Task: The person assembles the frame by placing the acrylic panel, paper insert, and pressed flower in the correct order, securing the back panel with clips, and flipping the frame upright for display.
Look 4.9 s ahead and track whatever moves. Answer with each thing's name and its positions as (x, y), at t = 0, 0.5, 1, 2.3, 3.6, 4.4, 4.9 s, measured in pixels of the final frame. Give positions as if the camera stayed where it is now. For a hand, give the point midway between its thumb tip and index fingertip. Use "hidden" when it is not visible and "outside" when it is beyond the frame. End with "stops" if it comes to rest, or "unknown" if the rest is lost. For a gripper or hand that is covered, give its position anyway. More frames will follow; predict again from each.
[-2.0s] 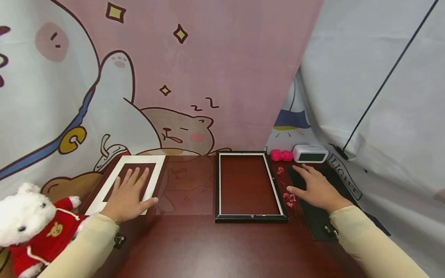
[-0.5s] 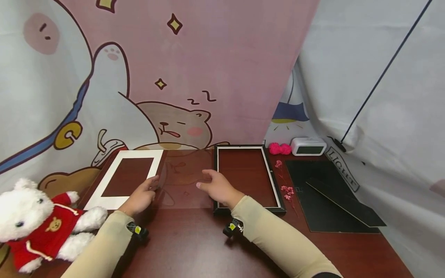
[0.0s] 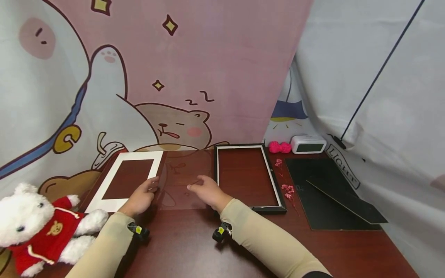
clear acrylic panel: (186, 178) (186, 178) (186, 178) (182, 176) (212, 177) (240, 175) (243, 174)
left hand: (160, 187) (160, 185) (158, 181) (158, 179) (188, 179) (217, 178) (221, 178)
right hand: (197, 182) (197, 181) (196, 182) (205, 175) (244, 176) (272, 176) (275, 174)

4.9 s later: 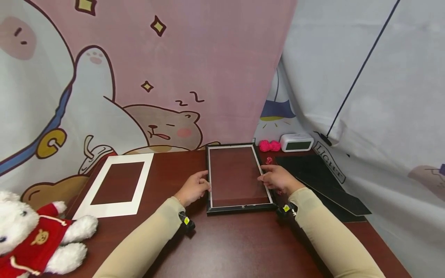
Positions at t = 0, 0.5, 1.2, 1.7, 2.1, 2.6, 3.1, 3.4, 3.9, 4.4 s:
clear acrylic panel: (235, 173) (237, 173) (237, 175) (237, 175) (236, 176) (229, 179) (218, 181) (213, 182) stops
black picture frame: (236, 175) (236, 175) (236, 175) (237, 176) (236, 176) (229, 179) (218, 181) (213, 182) stops
left hand: (213, 178) (216, 179) (212, 181) (215, 183) (214, 184) (207, 186) (195, 190) (189, 191) (167, 179) (144, 187)
right hand: (266, 172) (266, 174) (270, 174) (267, 178) (266, 180) (260, 182) (250, 184) (247, 187) stops

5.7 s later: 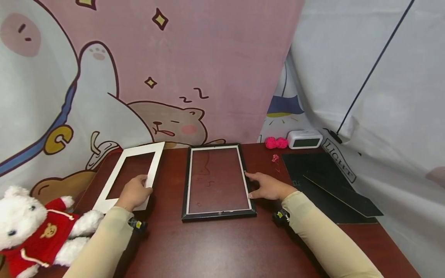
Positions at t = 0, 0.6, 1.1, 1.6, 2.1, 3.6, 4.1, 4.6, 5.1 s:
white paper mat insert: (131, 175) (162, 172) (189, 177) (208, 175) (215, 171) (217, 177) stops
left hand: (152, 183) (187, 183) (217, 190) (200, 176) (191, 182) (194, 191) (195, 198) stops
right hand: (251, 185) (233, 175) (221, 174) (239, 170) (249, 167) (248, 183) (262, 173) (286, 172) (297, 194)

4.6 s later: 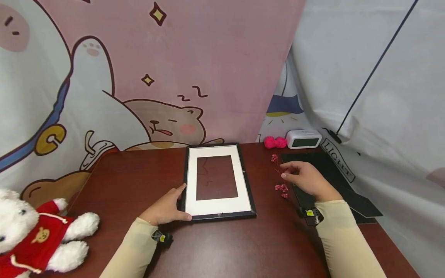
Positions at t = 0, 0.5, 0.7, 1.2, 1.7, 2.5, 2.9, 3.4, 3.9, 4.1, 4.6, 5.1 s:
larger pink pressed flower sprig: (282, 190) (282, 190) (282, 190) (282, 190) (278, 187) (237, 170) (220, 169) (209, 172) stops
right hand: (287, 172) (298, 195) (298, 200) (297, 201) (292, 197) (250, 180) (231, 177) (218, 179) (213, 177) (213, 177) (224, 171) (267, 159)

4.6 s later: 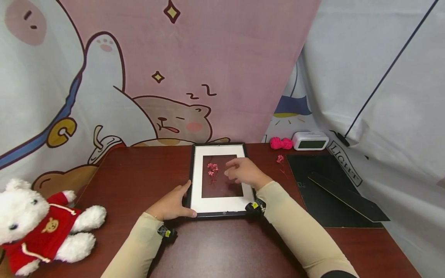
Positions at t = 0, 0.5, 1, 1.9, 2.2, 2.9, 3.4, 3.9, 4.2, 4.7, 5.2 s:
smaller pink pressed flower sprig: (281, 160) (281, 160) (281, 160) (281, 160) (281, 160) (282, 159) (283, 159) (281, 158) (272, 162) (266, 153) (241, 162)
right hand: (230, 170) (274, 160) (289, 168) (288, 173) (286, 173) (287, 173) (288, 173) (288, 173) (287, 173) (280, 168) (252, 172)

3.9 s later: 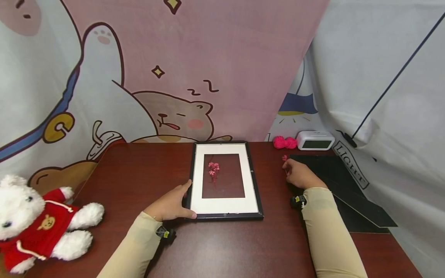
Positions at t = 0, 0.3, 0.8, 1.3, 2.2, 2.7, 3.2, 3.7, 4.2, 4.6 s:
smaller pink pressed flower sprig: (285, 158) (275, 162) (269, 153) (243, 162) (231, 165) stops
right hand: (291, 173) (291, 173) (283, 168) (254, 172) (238, 175) (237, 178) (239, 175) (272, 162) (341, 192) (352, 199)

